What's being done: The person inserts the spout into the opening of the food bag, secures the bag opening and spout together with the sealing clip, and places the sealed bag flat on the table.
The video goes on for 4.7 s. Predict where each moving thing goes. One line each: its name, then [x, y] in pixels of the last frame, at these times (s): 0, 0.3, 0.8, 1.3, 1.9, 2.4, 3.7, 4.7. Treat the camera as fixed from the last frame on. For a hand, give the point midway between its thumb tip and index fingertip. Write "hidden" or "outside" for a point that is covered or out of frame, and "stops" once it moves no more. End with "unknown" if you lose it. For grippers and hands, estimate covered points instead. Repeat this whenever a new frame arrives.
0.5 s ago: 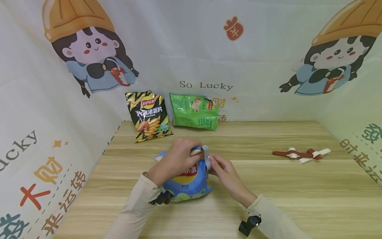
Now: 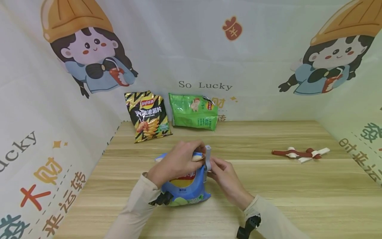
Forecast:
blue Lay's chip bag: [184, 181] [184, 180] [186, 182] [183, 186] [185, 183] [185, 187] [188, 189] [191, 184]
gray-blue sealing clip: [208, 159] [207, 159] [212, 162] [209, 165] [214, 165] [212, 164] [236, 178] hidden
left hand: [201, 154] [199, 153] [201, 154] [199, 156] [199, 151] [204, 160] [207, 162] [200, 160]
right hand: [201, 155] [201, 157] [205, 155] [202, 161] [205, 156] [203, 156] [225, 172] [203, 158]

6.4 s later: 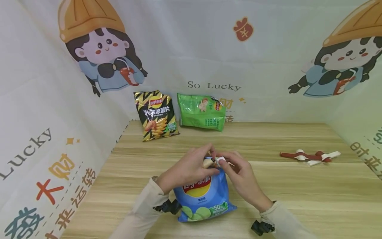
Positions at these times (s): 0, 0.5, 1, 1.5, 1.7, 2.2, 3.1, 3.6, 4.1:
blue Lay's chip bag: [202, 191] [201, 190] [200, 189] [198, 187] [198, 187] [198, 186] [197, 182] stops
gray-blue sealing clip: hidden hidden [239, 177] [247, 183] [247, 183] [242, 181] [242, 169] [243, 167] [243, 164]
right hand: [211, 155] [211, 156] [223, 156] [241, 189] [240, 187] [238, 182] [236, 169] [236, 171] [237, 167]

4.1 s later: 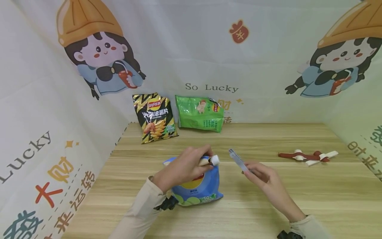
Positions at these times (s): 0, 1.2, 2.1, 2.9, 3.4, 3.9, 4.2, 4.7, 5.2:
gray-blue sealing clip: [241, 164] [211, 163] [210, 158] [212, 153] [209, 155] [211, 156] [211, 155] [211, 156] [210, 161]
white capped spout: [215, 160] [215, 157] [215, 156] [217, 152] [216, 157] [217, 158] [217, 157] [217, 160] [216, 162]
left hand: [208, 161] [207, 157] [208, 150] [207, 143] [197, 156] [199, 154] [201, 151] stops
right hand: [235, 168] [212, 158] [206, 155] [209, 151] [206, 153] [206, 156] [205, 154] [205, 156] [203, 159]

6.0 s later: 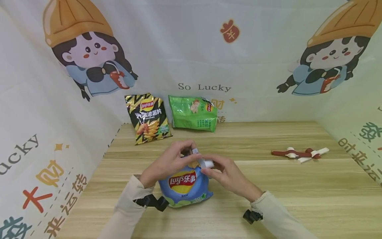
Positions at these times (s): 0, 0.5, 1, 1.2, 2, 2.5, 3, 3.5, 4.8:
blue Lay's chip bag: [184, 181] [184, 178] [187, 177] [189, 177] [203, 175] [229, 159] [245, 145] [248, 143] [244, 145]
gray-blue sealing clip: [201, 161] [203, 157] [207, 155] [210, 156] [225, 155] [245, 138] [258, 128] [258, 130] [259, 139]
white capped spout: [208, 164] [211, 161] [216, 158] [218, 159] [231, 154] [251, 137] [263, 127] [262, 128] [261, 136]
left hand: [194, 155] [181, 143] [168, 159] [176, 167] [187, 168] [207, 150] [221, 135] [224, 140] [177, 116]
right hand: [195, 162] [197, 159] [202, 158] [203, 158] [215, 181] [234, 167] [246, 152] [250, 147] [215, 124]

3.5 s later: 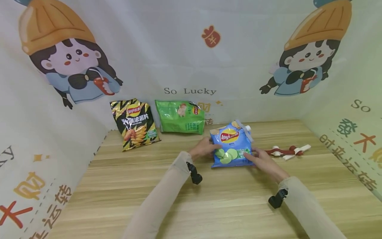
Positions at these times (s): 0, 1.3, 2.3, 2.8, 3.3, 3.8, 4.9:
gray-blue sealing clip: [245, 131] [246, 139] stops
white capped spout: [248, 129] [247, 137] stops
green Lay's chip bag: [181, 117] [181, 117] [182, 120] [183, 122] [186, 136] [185, 160] [192, 187]
left hand: [212, 142] [164, 120] [163, 116] [164, 122] [165, 148] [170, 186] [180, 145]
right hand: [237, 148] [202, 126] [196, 127] [202, 121] [203, 121] [200, 129] [185, 143]

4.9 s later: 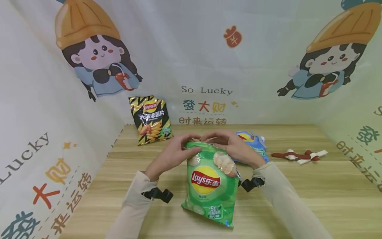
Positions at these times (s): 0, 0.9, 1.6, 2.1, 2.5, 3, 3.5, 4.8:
green Lay's chip bag: [210, 183] [200, 169] [200, 164] [201, 165] [202, 166] [202, 166] [203, 179] [203, 179]
red sealing clip with white spout: [291, 155] [291, 155] [291, 155] [291, 155] [289, 155] [292, 155] [282, 159] [218, 148]
right hand: [202, 140] [204, 149] [230, 153] [269, 143] [274, 151] [274, 153] [265, 151] [213, 143]

